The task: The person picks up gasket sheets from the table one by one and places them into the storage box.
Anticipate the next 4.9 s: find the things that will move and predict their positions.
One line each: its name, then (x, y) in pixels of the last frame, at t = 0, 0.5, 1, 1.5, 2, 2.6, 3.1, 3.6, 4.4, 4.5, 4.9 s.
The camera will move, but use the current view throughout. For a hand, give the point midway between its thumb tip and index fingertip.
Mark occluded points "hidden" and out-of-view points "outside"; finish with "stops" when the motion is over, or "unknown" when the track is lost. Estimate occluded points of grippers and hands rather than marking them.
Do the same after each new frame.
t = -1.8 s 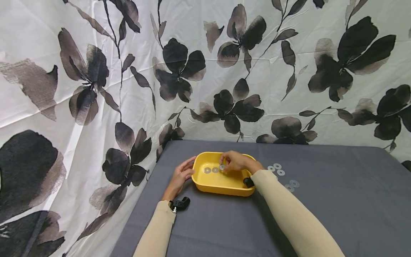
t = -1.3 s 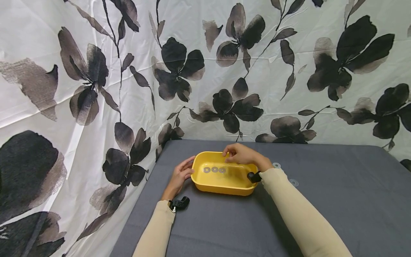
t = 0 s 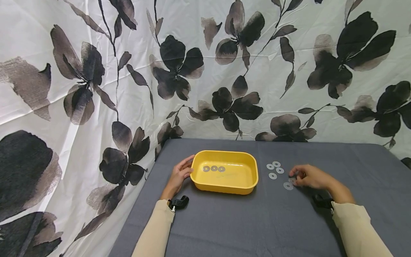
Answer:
gray ring gasket: (293, 181) (293, 180) (294, 181) (295, 181) (294, 182) (289, 171) (286, 169) (281, 169) (273, 165) (271, 164) (263, 161)
right hand: (297, 181) (298, 182) (300, 182) (299, 182) (301, 183) (296, 174) (292, 172) (288, 171) (279, 167) (277, 166) (269, 163)

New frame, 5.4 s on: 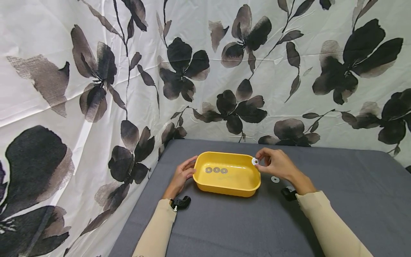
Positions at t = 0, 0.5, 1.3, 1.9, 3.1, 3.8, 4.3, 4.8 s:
gray ring gasket: (255, 161) (247, 162) (238, 162) (236, 162) (233, 168) stops
right hand: (261, 164) (252, 164) (243, 163) (241, 163) (238, 169) (238, 164) (271, 154) (287, 163)

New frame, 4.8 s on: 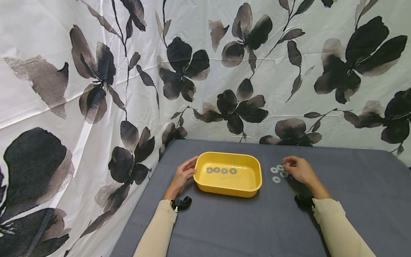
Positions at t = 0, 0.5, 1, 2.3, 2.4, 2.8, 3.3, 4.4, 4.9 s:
gray ring gasket: (280, 168) (280, 168) (279, 168) (276, 163) (274, 163) (269, 162) (262, 160) (246, 161) (236, 164)
right hand: (288, 163) (287, 167) (287, 169) (280, 164) (279, 164) (274, 163) (267, 161) (250, 163) (241, 166)

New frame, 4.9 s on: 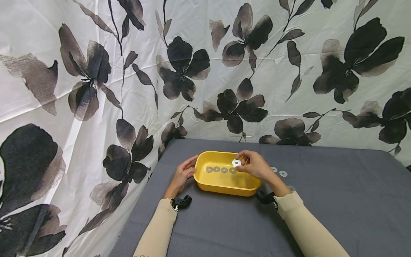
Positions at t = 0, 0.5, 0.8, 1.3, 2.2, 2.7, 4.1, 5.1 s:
gray ring gasket: (236, 163) (225, 165) (220, 166) (213, 166) (208, 170) (208, 172) (208, 176) (208, 176)
right hand: (241, 165) (229, 167) (224, 169) (217, 169) (212, 171) (211, 173) (237, 161) (288, 171)

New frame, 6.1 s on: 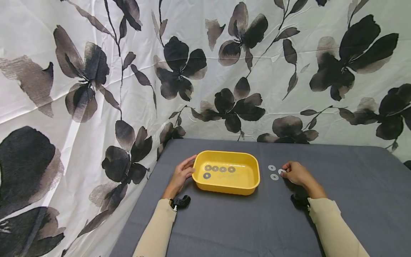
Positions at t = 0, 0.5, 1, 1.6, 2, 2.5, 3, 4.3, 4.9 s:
gray ring gasket: (282, 172) (283, 171) (281, 166) (278, 163) (275, 162) (273, 160) (268, 159) (252, 161) (238, 161)
right hand: (289, 173) (287, 171) (284, 167) (281, 166) (278, 163) (277, 162) (272, 161) (255, 163) (241, 163)

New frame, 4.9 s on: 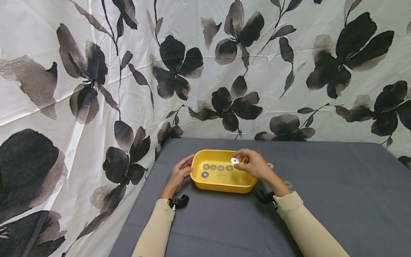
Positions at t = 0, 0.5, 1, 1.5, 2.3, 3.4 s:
gray ring gasket: (235, 161) (227, 162) (222, 163) (217, 166) (214, 169) (214, 174)
right hand: (239, 163) (230, 164) (225, 165) (221, 168) (217, 171) (218, 167)

